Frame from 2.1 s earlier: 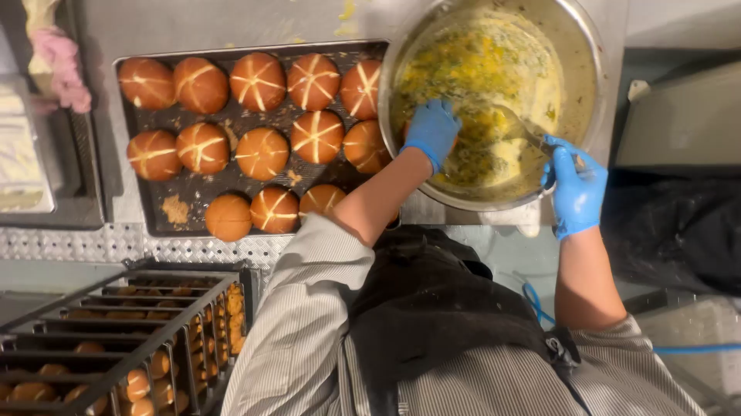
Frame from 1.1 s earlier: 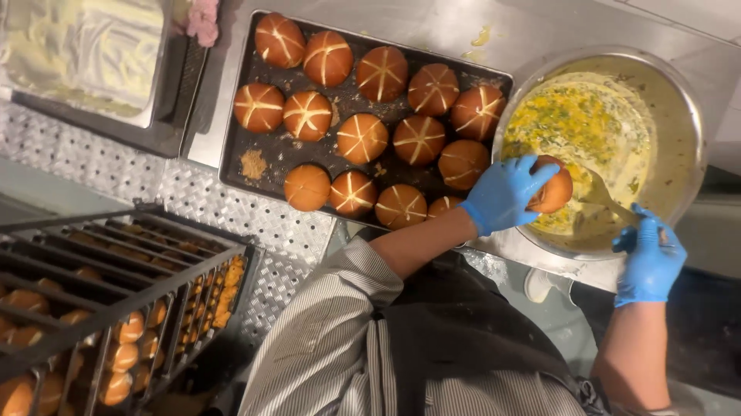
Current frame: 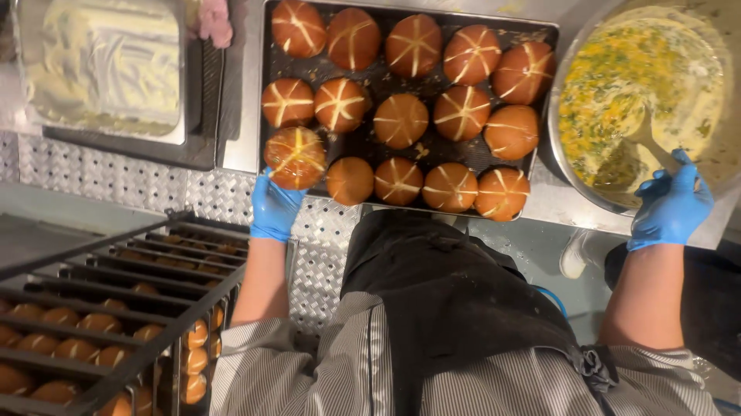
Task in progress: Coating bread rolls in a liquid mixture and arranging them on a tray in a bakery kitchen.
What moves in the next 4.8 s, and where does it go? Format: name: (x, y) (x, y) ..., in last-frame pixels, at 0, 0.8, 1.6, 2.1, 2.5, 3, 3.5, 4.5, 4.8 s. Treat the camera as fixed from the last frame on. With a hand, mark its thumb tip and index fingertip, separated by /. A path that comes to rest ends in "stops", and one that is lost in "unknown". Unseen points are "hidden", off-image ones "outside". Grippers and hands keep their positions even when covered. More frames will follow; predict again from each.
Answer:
metal ladle: (651, 143) (686, 138) (659, 133) (671, 167) (695, 155) (700, 165) (697, 166) (704, 158) (697, 154)
bread roll with cream star: (295, 157) (287, 169) (293, 169) stops
plain golden bread roll: (350, 180) (350, 180) (336, 195) (377, 202) (592, 152) (652, 115) (602, 138) (624, 130) (596, 129)
left hand: (265, 170)/(284, 151) (281, 194)/(262, 182) (327, 195)/(316, 188) (329, 216)/(341, 182) (483, 143)/(546, 108) (637, 138)/(645, 84) (574, 149)/(600, 114) (605, 155)/(604, 108) (562, 137)/(557, 111)
right hand: (689, 167)/(678, 152) (703, 160)/(698, 147) (690, 158)/(679, 165) (706, 189)/(688, 189) outside/(734, 176) outside/(731, 181) outside/(731, 179) outside outside/(737, 161)

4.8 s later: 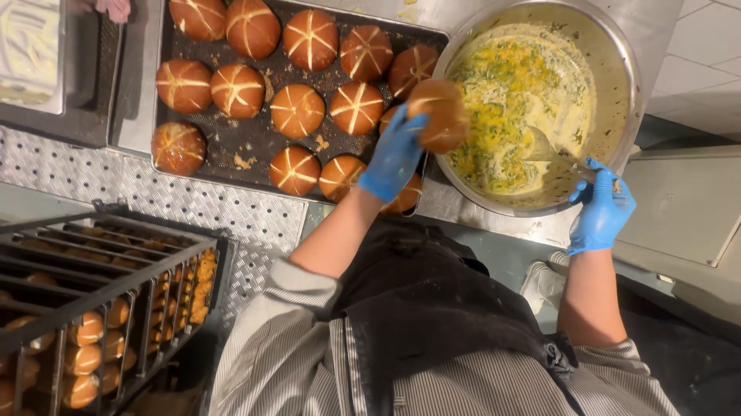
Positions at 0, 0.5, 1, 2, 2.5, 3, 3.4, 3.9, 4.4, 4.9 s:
metal ladle: (562, 156) (566, 149) (569, 142) (568, 165) (558, 158) (593, 167) (593, 168) (590, 169) (594, 167) (587, 157)
plain golden bread roll: (438, 114) (234, 152) (229, 149) (248, 151) stops
bread roll with cream star: (294, 170) (294, 170) (294, 170) (299, 171) (362, 142) (526, 130) (517, 139) (504, 140) (510, 128) (444, 127)
left hand: (422, 124)/(426, 101) (220, 162)/(239, 143) (218, 164)/(210, 157) (272, 169)/(277, 158) (295, 144)/(338, 116) (516, 158)/(526, 108) (488, 160)/(517, 120) (478, 152)/(496, 124) (490, 160)/(496, 104) (401, 127)/(428, 116)
right hand: (604, 171)/(592, 164) (611, 161)/(601, 155) (603, 155)/(591, 148) (596, 180)/(582, 178) (607, 172)/(590, 171) (641, 187)/(624, 182) (638, 187)/(622, 180) (641, 182)/(625, 179) (642, 180)/(625, 174) (637, 170)/(621, 166)

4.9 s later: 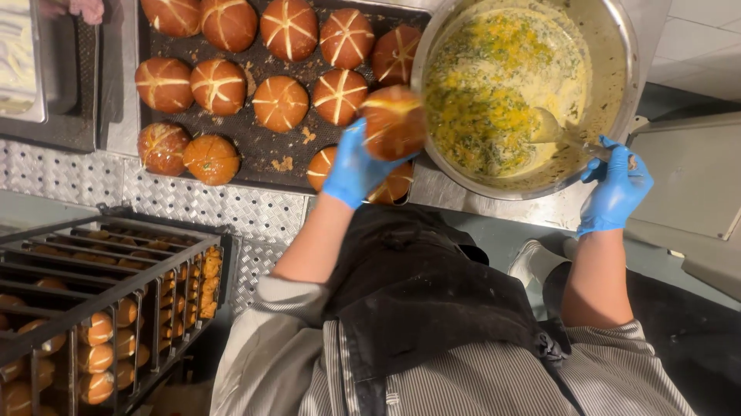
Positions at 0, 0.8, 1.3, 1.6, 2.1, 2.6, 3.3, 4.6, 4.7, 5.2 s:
metal ladle: (567, 135) (502, 115) (577, 128) (535, 149) (547, 65) (506, 112) (607, 148) (580, 125) (580, 125) (521, 110)
bread roll with cream star: (393, 121) (256, 155) stops
bread roll with cream star: (323, 169) (323, 169) (323, 169) (335, 167) (317, 167) (364, 142) (487, 133) (410, 114) (373, 124) (308, 148)
left hand: (364, 121)/(395, 106) (236, 179)/(245, 164) (310, 178)/(310, 167) (316, 179)/(314, 169) (289, 178)/(297, 163) (304, 144)/(339, 123) (467, 145)/(496, 110) (402, 108)/(411, 90) (351, 119)/(373, 103) (271, 153)/(297, 134)
right hand: (619, 145)/(603, 142) (538, 118)/(523, 116) (613, 149)/(600, 147) (583, 152)/(565, 154) (581, 87)/(567, 78) (545, 115)/(527, 110) (658, 168)/(639, 159) (640, 133)/(621, 130) (633, 133)/(615, 127) (562, 114)/(543, 110)

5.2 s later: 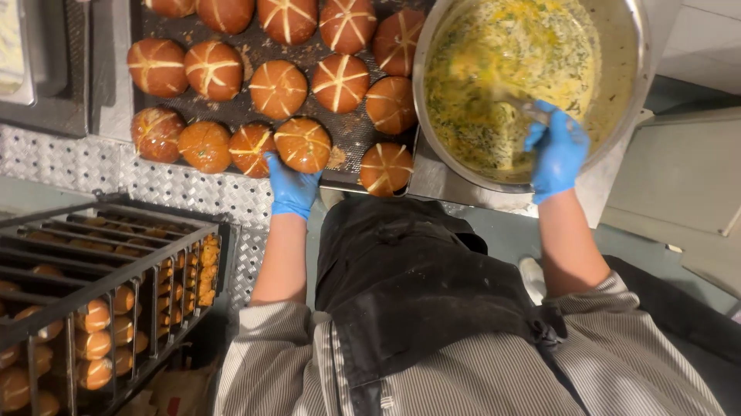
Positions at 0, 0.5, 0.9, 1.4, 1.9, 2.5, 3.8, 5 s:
metal ladle: (519, 105) (601, 101) (549, 141) (479, 91) (523, 81) (581, 123) (595, 140) (502, 91)
bread roll with cream star: (386, 169) (386, 169) (386, 169) (384, 179) (362, 173) (441, 131) (501, 80) (357, 158)
left hand: (265, 149)/(292, 129) (289, 168)/(321, 169) (349, 176)/(359, 174) (365, 184)/(364, 171) (320, 180)/(344, 156) (389, 106)/(428, 98) (494, 114)/(490, 57) (331, 159)/(339, 152)
right hand: (560, 110)/(541, 105) (628, 117)/(614, 114) (599, 147)/(582, 150) (500, 113)/(497, 99) (542, 95)/(530, 90) (630, 140)/(618, 134) (643, 156)/(632, 149) (541, 105)/(527, 100)

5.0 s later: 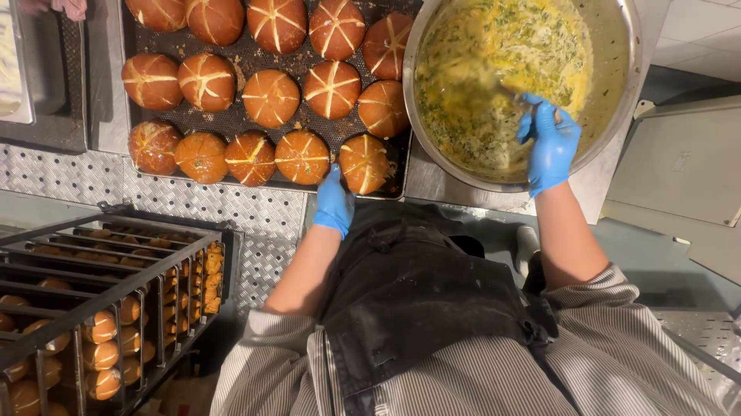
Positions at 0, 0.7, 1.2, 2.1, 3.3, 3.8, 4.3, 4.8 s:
metal ladle: (505, 89) (595, 121) (513, 163) (520, 116) (595, 124) (598, 120) (586, 110) (594, 120)
bread roll with cream star: (153, 81) (153, 81) (160, 103) (106, 121) (478, 111) (462, 102) (442, 77) (203, 81)
left hand: (337, 165)/(345, 158) (130, 118)/(147, 107) (133, 89)/(137, 95) (56, 128)/(88, 97) (468, 110)/(485, 87) (451, 119)/(466, 84) (441, 81)/(430, 51) (168, 91)/(190, 68)
right hand: (545, 102)/(530, 96) (627, 139)/(614, 136) (544, 162)/(531, 160) (555, 116)/(537, 113) (655, 134)/(638, 131) (657, 128)/(641, 123) (653, 110)/(638, 110) (652, 128)/(636, 122)

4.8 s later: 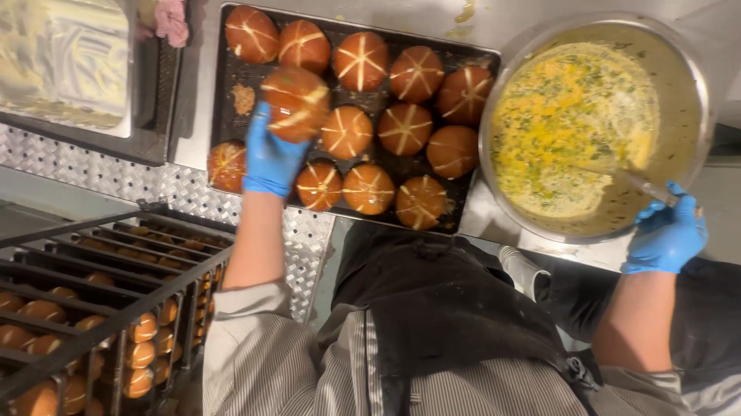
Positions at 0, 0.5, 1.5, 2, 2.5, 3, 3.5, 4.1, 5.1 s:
metal ladle: (634, 180) (617, 187) (585, 151) (603, 166) (646, 168) (644, 176) (641, 170) (641, 160) (630, 150)
bread roll with cream star: (294, 103) (252, 102) (234, 110) stops
bread roll with cream star: (288, 114) (288, 114) (298, 105) (300, 113) (465, 141) (550, 155) (523, 155) (532, 159) (281, 113)
left hand: (263, 107)/(279, 89) (228, 93)/(250, 85) (272, 111)/(285, 104) (257, 126)/(270, 101) (386, 127)/(431, 105) (525, 176)/(536, 141) (509, 157)/(518, 142) (526, 182)/(524, 140) (252, 110)/(270, 99)
right hand: (692, 196)/(676, 188) (663, 213)/(655, 202) (618, 161)/(602, 152) (665, 175)/(645, 171) (706, 179)/(687, 174) (698, 187)/(680, 182) (698, 178)/(679, 175) (703, 164)/(684, 165) (676, 154)/(652, 150)

